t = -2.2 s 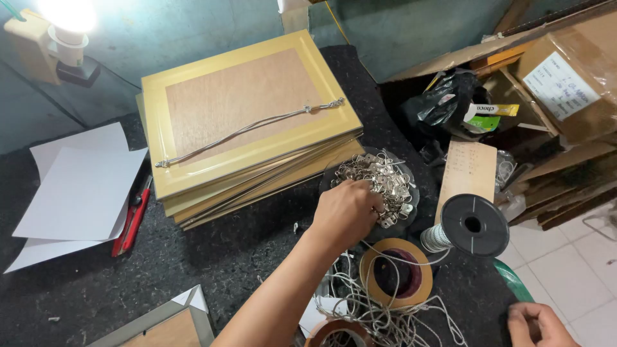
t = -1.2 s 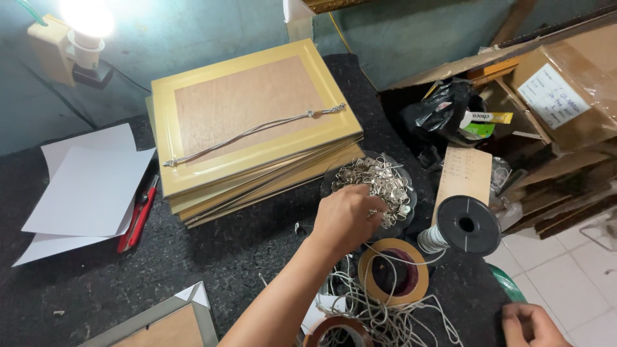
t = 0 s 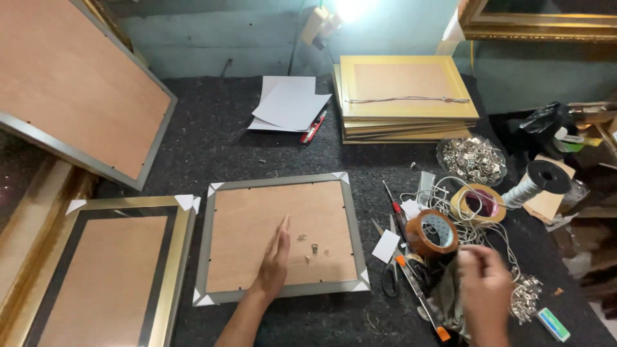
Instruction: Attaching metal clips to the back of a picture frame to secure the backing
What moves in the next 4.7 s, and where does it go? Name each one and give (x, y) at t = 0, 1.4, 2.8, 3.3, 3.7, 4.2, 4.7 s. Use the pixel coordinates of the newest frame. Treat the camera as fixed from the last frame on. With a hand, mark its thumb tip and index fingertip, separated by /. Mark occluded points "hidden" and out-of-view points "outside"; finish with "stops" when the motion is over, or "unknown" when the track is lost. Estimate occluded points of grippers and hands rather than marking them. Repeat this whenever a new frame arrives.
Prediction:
small metal hanger clip: (314, 249) (314, 249) hidden hidden hidden (311, 235) (315, 247)
left hand: (284, 231)/(288, 215) (298, 263)/(299, 262) (292, 259)/(293, 252) (287, 255)/(285, 260) (285, 252)/(286, 249) (309, 243)/(304, 240) (311, 255)/(307, 254)
right hand: (466, 253)/(461, 251) (302, 267)/(298, 260) (310, 261)/(314, 250) (294, 276)/(291, 256) (304, 259)/(305, 259) (325, 248)/(323, 244) (323, 252)/(316, 248)

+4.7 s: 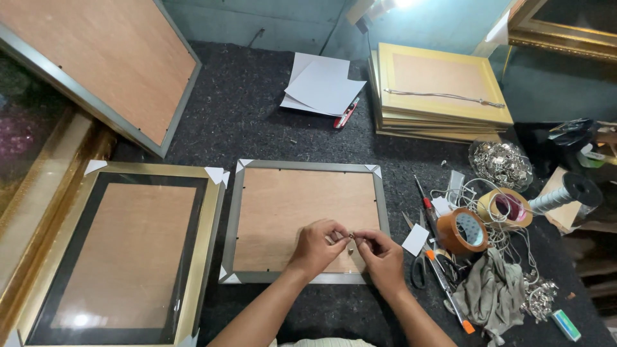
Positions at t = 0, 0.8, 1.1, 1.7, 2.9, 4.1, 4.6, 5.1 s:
screwdriver with red collar: (426, 202) (426, 202) (426, 202) (426, 202) (426, 202) (408, 236) (402, 234) (401, 234)
small metal hanger clip: (349, 235) (347, 235) (345, 233) (346, 235) (386, 224) (374, 206) stops
left hand: (348, 241)/(346, 238) (345, 236)/(338, 222) (345, 236)/(337, 223) (345, 240)/(345, 235) (387, 223)/(386, 223) (374, 208)/(374, 210) stops
right hand: (359, 240)/(354, 235) (350, 241)/(350, 239) (349, 239)/(350, 229) (351, 239)/(349, 235) (427, 253)/(428, 235) (420, 254)/(414, 243) (414, 250)/(407, 242) (410, 257)/(414, 243)

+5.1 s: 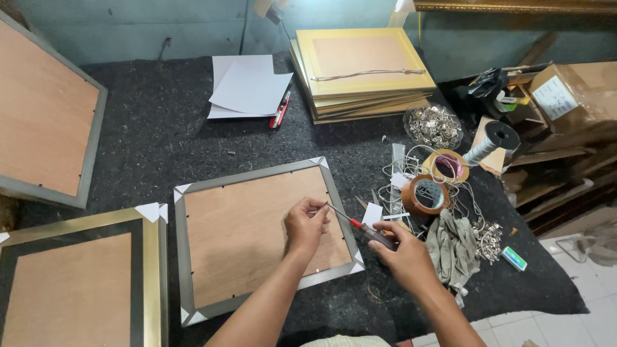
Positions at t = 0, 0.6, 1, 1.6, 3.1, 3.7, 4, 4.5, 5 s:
screwdriver with red collar: (358, 225) (380, 229) (366, 223) (358, 213) (381, 241) (388, 242) (374, 240) (380, 247) (375, 248)
small metal hanger clip: (326, 203) (346, 223) (343, 224) (345, 224) (347, 231) (345, 219) (341, 223) (349, 223) (341, 223)
left hand: (327, 206)/(326, 207) (343, 225)/(347, 224) (340, 227)/(345, 222) (341, 229)/(346, 223) (346, 255)/(347, 230) (344, 220)/(344, 221) (341, 224)/(342, 225) (349, 228)/(344, 228) (341, 227)/(339, 222)
right hand: (371, 245)/(372, 229) (397, 225)/(398, 225) (374, 222)/(373, 203) (360, 206)/(364, 200) (394, 255)/(388, 242) (396, 257)/(384, 244) (382, 257)/(373, 242) (393, 263)/(381, 247) (388, 265)/(376, 248)

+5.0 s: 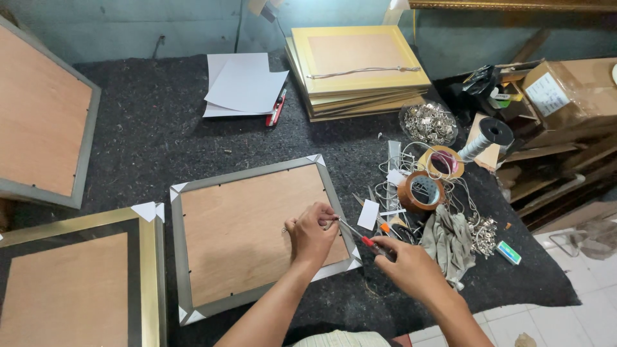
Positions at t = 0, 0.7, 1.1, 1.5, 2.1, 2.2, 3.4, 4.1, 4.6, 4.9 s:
screwdriver with red collar: (368, 242) (368, 239) (370, 237) (369, 233) (363, 218) (362, 217) (359, 210) (358, 213) stops
small metal hanger clip: (335, 218) (337, 217) (338, 215) (337, 218) (342, 222) stops
left hand: (335, 222)/(334, 218) (336, 221)/(337, 218) (335, 220)/(338, 218) (336, 219)/(336, 218) (341, 227)/(343, 219) (342, 227)/(344, 219) (340, 246)/(338, 221) (346, 260)/(339, 230) stops
right hand: (382, 258)/(370, 243) (377, 254)/(368, 238) (381, 245)/(382, 241) (393, 256)/(386, 242) (380, 224)/(368, 218) (380, 221)/(368, 214) (353, 188)/(380, 193) (353, 203)/(369, 206) (363, 215)/(361, 223) (357, 199)/(378, 204)

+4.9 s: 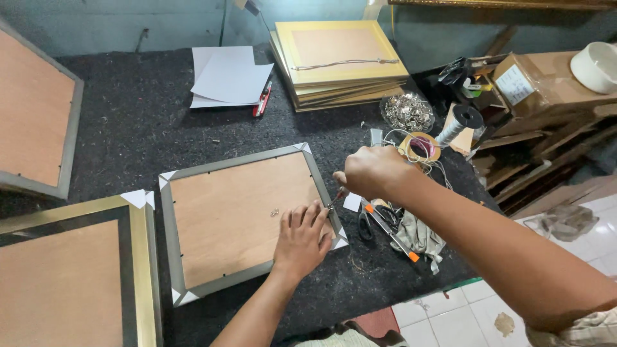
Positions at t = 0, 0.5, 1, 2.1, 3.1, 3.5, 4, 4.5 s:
right hand: (338, 175)/(358, 180) (343, 187)/(344, 192) (359, 191)/(345, 192) (350, 176)/(371, 174) (350, 185)/(342, 189) (340, 184)/(363, 186) (346, 173)/(360, 195) (343, 168)/(347, 176)

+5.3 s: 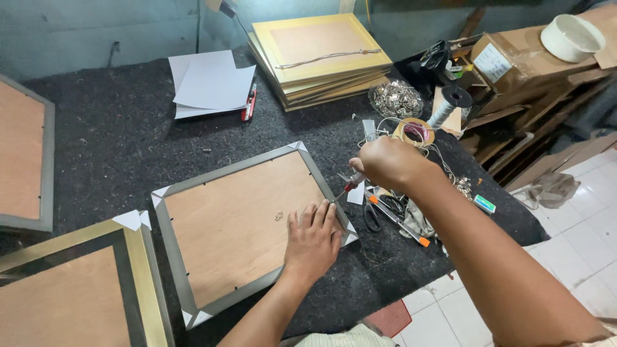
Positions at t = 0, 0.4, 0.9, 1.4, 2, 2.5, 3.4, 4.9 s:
right hand: (355, 161)/(371, 179) (374, 182)/(361, 183) (357, 181)/(363, 164) (357, 172)/(364, 182) (357, 159)/(363, 169) (355, 178)/(354, 181) (358, 167)/(362, 171) (352, 166)/(368, 176)

